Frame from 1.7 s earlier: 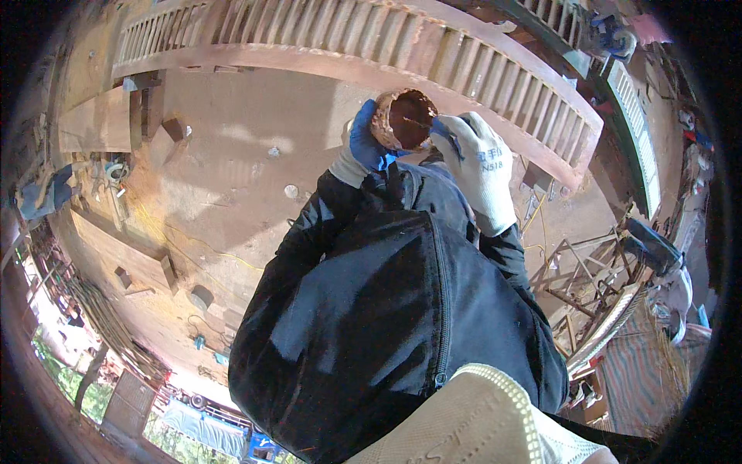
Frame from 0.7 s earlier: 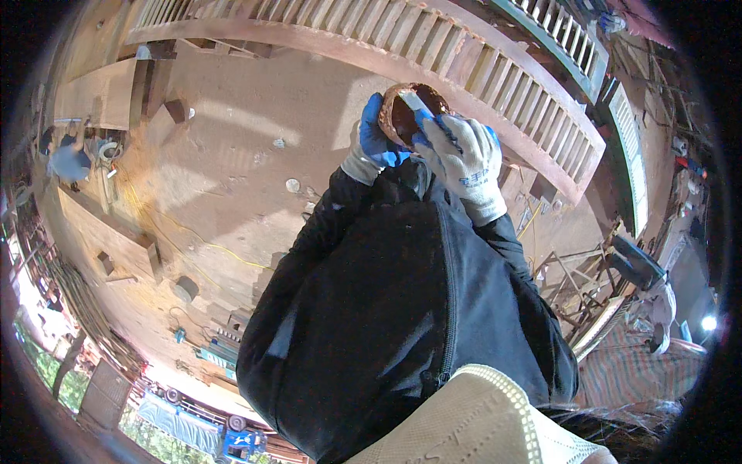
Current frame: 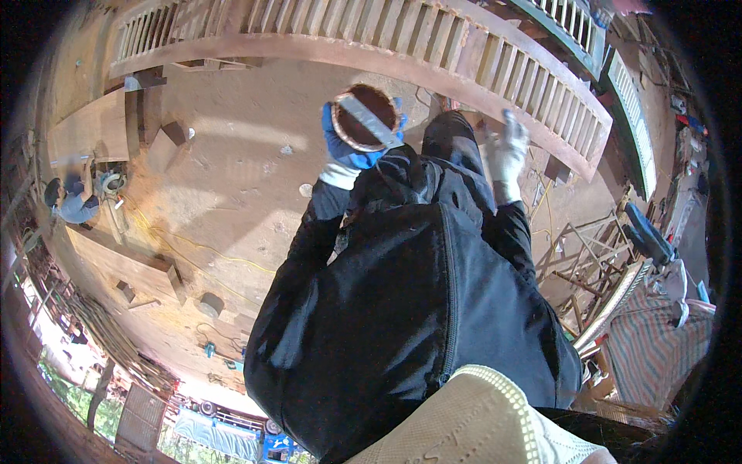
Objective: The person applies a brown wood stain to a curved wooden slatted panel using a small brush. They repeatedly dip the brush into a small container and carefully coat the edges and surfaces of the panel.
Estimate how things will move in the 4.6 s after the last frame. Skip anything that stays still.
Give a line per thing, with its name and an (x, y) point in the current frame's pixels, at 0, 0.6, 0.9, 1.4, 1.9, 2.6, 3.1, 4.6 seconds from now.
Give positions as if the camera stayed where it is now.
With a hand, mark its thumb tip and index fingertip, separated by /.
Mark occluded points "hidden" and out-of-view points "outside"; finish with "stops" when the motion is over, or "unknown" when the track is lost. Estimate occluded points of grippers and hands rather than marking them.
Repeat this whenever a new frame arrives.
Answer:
small round container of brown paste: (365, 118) (307, 145) (316, 100) (321, 124) (299, 137) (295, 109) (308, 94) (255, 85)
flat metal applicator blade: (369, 121) (308, 147) (319, 102) (327, 122) (301, 134) (298, 107) (310, 93) (252, 87)
brown wooden slatted panel: (357, 23) (357, 23) (353, 17) (337, 13) (308, 13) (323, 5) outside outside
left hand: (328, 109)/(365, 91) (279, 154)/(306, 122) (279, 116)/(314, 76) (283, 145)/(304, 108) (271, 164)/(281, 125) (261, 141)/(282, 99) (282, 128)/(285, 84) (232, 82)/(273, 54)
right hand: (483, 128)/(504, 109) (407, 81)/(396, 53) (402, 91)/(396, 57) (400, 79)/(408, 45) (412, 83)/(412, 46) (458, 66)/(446, 37) (502, 10)/(492, 11) (423, 14)/outside

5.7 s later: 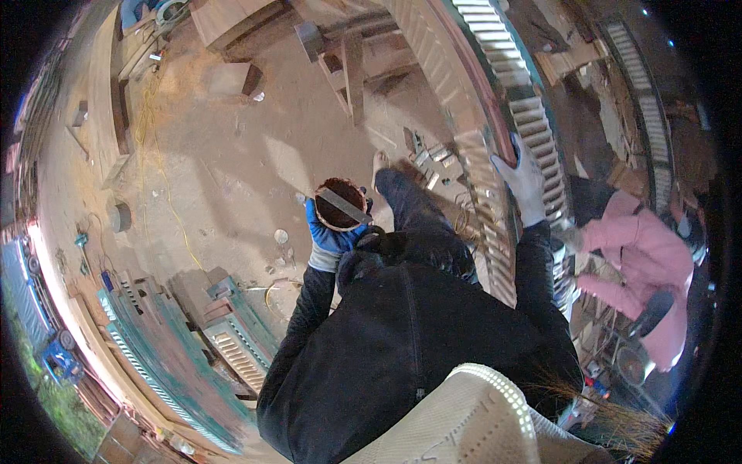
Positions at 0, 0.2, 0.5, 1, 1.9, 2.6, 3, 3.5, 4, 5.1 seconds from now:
small round container of brown paste: (341, 204) (335, 166) (330, 123) (321, 92) (297, 77) (302, 36) (306, 12) outside outside (304, 6)
flat metal applicator blade: (344, 205) (339, 168) (333, 123) (326, 93) (301, 77) (306, 37) (311, 12) outside outside outside
brown wooden slatted panel: (485, 162) (476, 137) (465, 106) (450, 84) (424, 84) (401, 50) (400, 47) (389, 31) outside outside
left hand: (303, 200)/(342, 184) (295, 166)/(335, 146) (290, 127)/(326, 103) (282, 97)/(312, 74) (256, 77)/(298, 61) (261, 36)/(303, 27) (263, 13)/(303, 1) outside outside (268, 7)/outside
right hand: (493, 158)/(517, 133) (465, 107)/(481, 84) (461, 107)/(468, 86) (455, 118)/(463, 87) (431, 111)/(454, 81) (399, 62)/(417, 36) (404, 65)/(418, 41) (394, 51)/(409, 25) outside outside

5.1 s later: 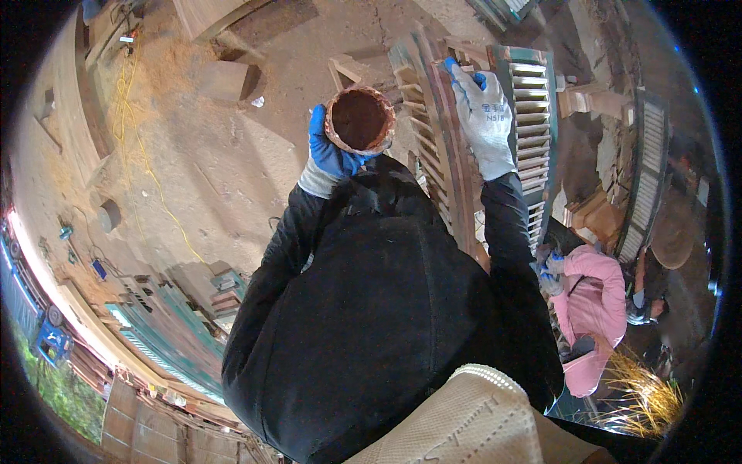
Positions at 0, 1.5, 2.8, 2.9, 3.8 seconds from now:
right hand: (455, 87)/(450, 66) (452, 85)/(446, 62) (452, 68)/(450, 49) (450, 79)/(447, 60) (455, 94)/(450, 70)

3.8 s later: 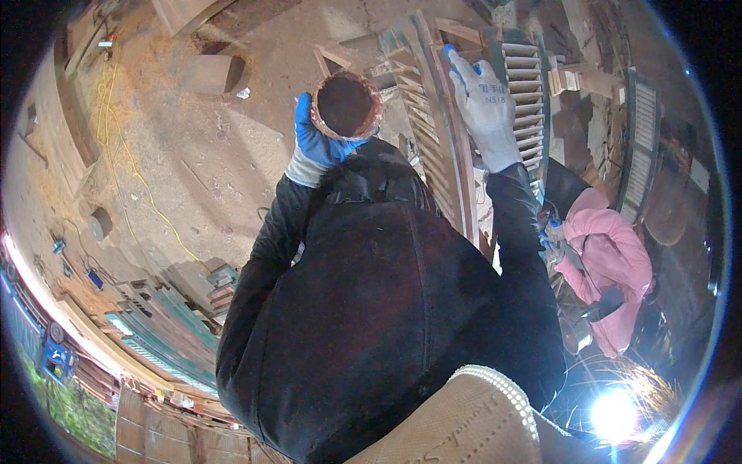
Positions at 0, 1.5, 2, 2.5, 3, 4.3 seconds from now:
small round container of brown paste: (345, 107) (317, 113) (293, 52) outside (381, 0) outside
flat metal applicator blade: (446, 49) (458, 86) (426, 84) (422, 59) (404, 54) (402, 51)
left hand: (290, 96)/(340, 76) (316, 109)/(320, 82) (279, 31)/(321, 31) outside outside/(399, 12) outside/(406, 5)
right hand: (453, 75)/(448, 51) (468, 102)/(451, 94) (422, 104)/(428, 90) (404, 82)/(420, 70) (378, 66)/(390, 61) (380, 64)/(394, 59)

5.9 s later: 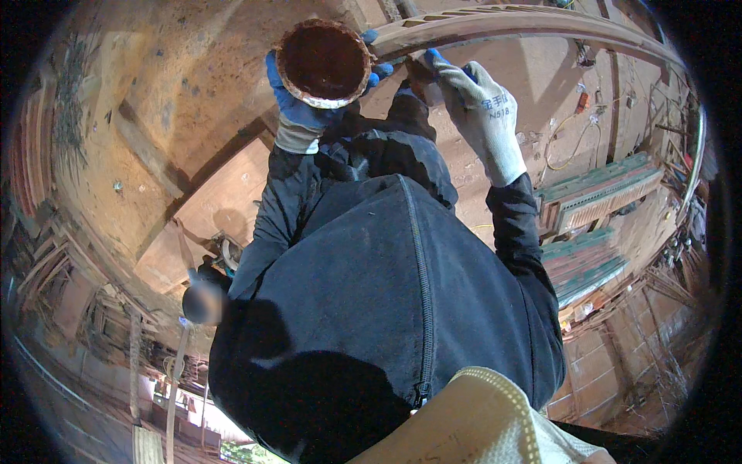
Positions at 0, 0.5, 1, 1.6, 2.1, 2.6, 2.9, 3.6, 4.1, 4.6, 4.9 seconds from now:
flat metal applicator blade: (421, 57) (416, 57) (431, 51) (426, 54) (443, 44) (430, 53) (422, 57) (439, 52) (459, 39) (476, 51) (589, 35)
left hand: (295, 56)/(329, 33) (336, 73)/(332, 42) (334, 75)/(336, 39) (308, 60)/(331, 33) (277, 55)/(336, 28) (267, 58)/(315, 28) (311, 70)/(315, 32) (291, 58)/(314, 27) (306, 63)/(330, 25) (284, 59)/(330, 29) (334, 69)/(336, 36)
right hand: (443, 83)/(438, 71) (434, 86)/(431, 77) (457, 76)/(451, 68) (445, 82)/(442, 73) (462, 71)/(456, 60) (451, 82)/(443, 68) (441, 84)/(435, 70) (448, 82)/(450, 69) (465, 73)/(463, 50) (488, 70)/(472, 51) (584, 52)/(589, 35)

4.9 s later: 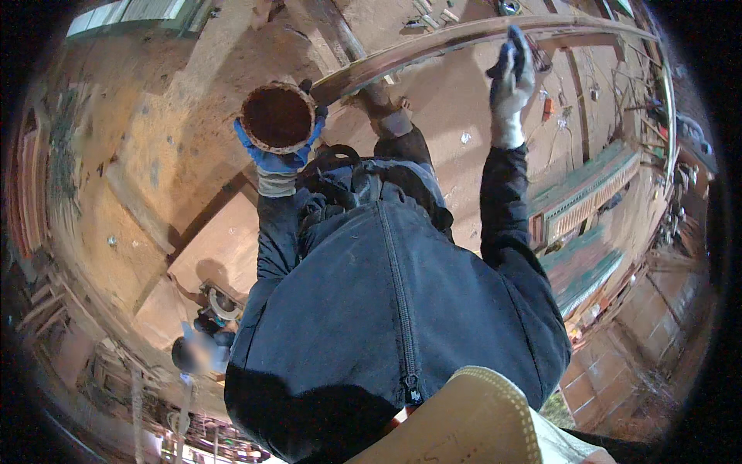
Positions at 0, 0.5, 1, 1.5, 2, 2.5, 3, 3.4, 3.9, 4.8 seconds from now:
small round container of brown paste: (278, 117) (290, 173) (309, 161) (300, 112) (303, 111) (316, 148) (326, 158) (330, 153) (328, 159) (325, 146)
flat metal applicator blade: (511, 30) outside (373, 58) (377, 61) (378, 47) (328, 119) (339, 165) hidden hidden (369, 82)
left hand: (284, 116)/(286, 86) (269, 189)/(277, 150) (305, 168)/(291, 142) (255, 144)/(276, 97) (260, 143)/(277, 95) (278, 190)/(279, 145) (283, 205)/(285, 151) (289, 195)/(290, 144) (292, 193)/(295, 145) (285, 182)/(295, 132)
right hand: (508, 49)/(512, 30) (461, 3)/outside (390, 55)/(384, 42) (386, 59)/(388, 48) (396, 56)/(388, 42) (371, 130)/(341, 108) (362, 159)/(340, 152) (355, 157)/(333, 161) (351, 156)/(336, 153) (402, 79)/(386, 75)

